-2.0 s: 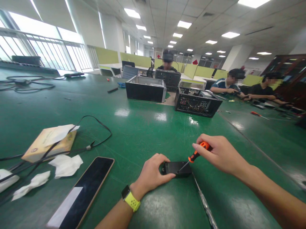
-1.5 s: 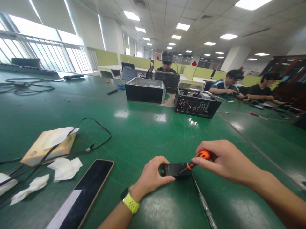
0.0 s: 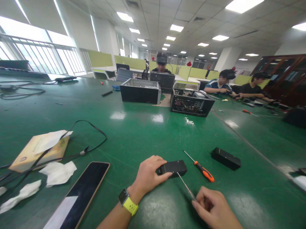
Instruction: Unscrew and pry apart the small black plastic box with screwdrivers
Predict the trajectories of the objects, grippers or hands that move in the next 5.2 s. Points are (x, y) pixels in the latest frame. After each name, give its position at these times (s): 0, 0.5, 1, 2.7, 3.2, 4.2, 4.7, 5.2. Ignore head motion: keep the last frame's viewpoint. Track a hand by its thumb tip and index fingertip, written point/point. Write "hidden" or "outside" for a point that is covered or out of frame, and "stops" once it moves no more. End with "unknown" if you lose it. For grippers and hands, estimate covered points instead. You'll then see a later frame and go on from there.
clear-handled tester screwdriver: (189, 190) (185, 183) (183, 181) (196, 196) stops
small black plastic box: (173, 169) (173, 170) (171, 168) (226, 146) (226, 147) (225, 146) (223, 147) (223, 147)
small black plastic box: (226, 158) (226, 158) (226, 158) (226, 158) (226, 158) (226, 158) (186, 167) (176, 174)
left hand: (170, 174)/(168, 165) (170, 175)/(168, 166) (170, 176)/(168, 165) (163, 163)/(162, 157) (163, 162)/(162, 159) (163, 163)/(163, 161) (177, 183)/(173, 160) (174, 183)/(173, 170)
right hand: (193, 202)/(202, 210) (186, 190)/(193, 199) (183, 186)/(189, 195) (222, 144)/(225, 141) (227, 147)/(228, 144) (223, 144)/(227, 142) (193, 173)/(183, 163) (212, 204)/(198, 204)

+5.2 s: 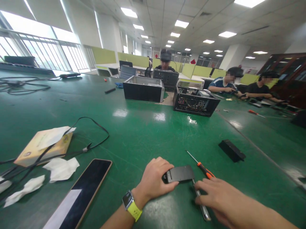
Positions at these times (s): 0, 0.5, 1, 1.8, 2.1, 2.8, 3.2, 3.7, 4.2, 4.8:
orange and black screwdriver: (202, 167) (205, 169) (225, 163) (204, 155) (202, 155) (209, 164) (212, 169) (212, 168) (212, 173) (219, 183)
right hand: (216, 207)/(202, 206) (210, 183)/(207, 176) (239, 166)/(228, 160) (211, 152)/(205, 151) (207, 149)/(202, 148) unknown

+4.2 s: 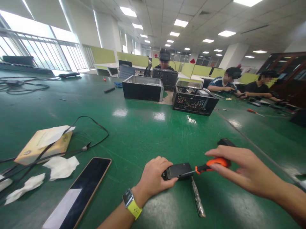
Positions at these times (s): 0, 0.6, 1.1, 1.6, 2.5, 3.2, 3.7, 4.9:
orange and black screwdriver: (206, 167) (216, 179) (215, 196) stops
small black plastic box: (226, 142) (226, 142) (226, 142) (226, 142) (226, 142) (226, 142) hidden (179, 174)
small black plastic box: (178, 172) (178, 172) (178, 171) (178, 171) (177, 170) (175, 171) (210, 140) (211, 140)
left hand: (175, 180)/(174, 169) (174, 179)/(173, 167) (174, 178)/(173, 167) (174, 179)/(173, 167) (175, 178)/(173, 167) (175, 179)/(173, 164) (169, 165)/(168, 157) (176, 183)/(174, 166)
right hand: (213, 167)/(206, 159) (216, 195)/(220, 189) unknown

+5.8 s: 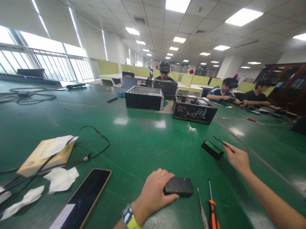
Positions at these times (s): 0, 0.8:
right hand: (226, 147)/(224, 143) (219, 147)/(219, 143)

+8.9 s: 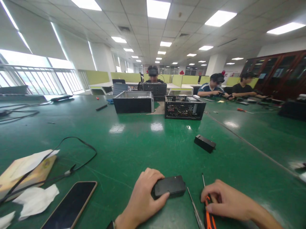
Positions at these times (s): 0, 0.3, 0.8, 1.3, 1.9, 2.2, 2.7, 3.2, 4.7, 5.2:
orange and black screwdriver: (208, 205) (209, 194) (202, 186) (198, 150) (179, 151) (180, 152) (182, 153) (181, 153) (192, 163) (192, 167)
right hand: (209, 208)/(206, 205) (205, 192)/(207, 192) (206, 189)/(197, 184) (199, 150)/(194, 142) (182, 154)/(181, 149) (183, 155)/(181, 149) (183, 154)/(183, 143) (184, 154)/(184, 138) (198, 170)/(197, 166) (200, 178)/(197, 167)

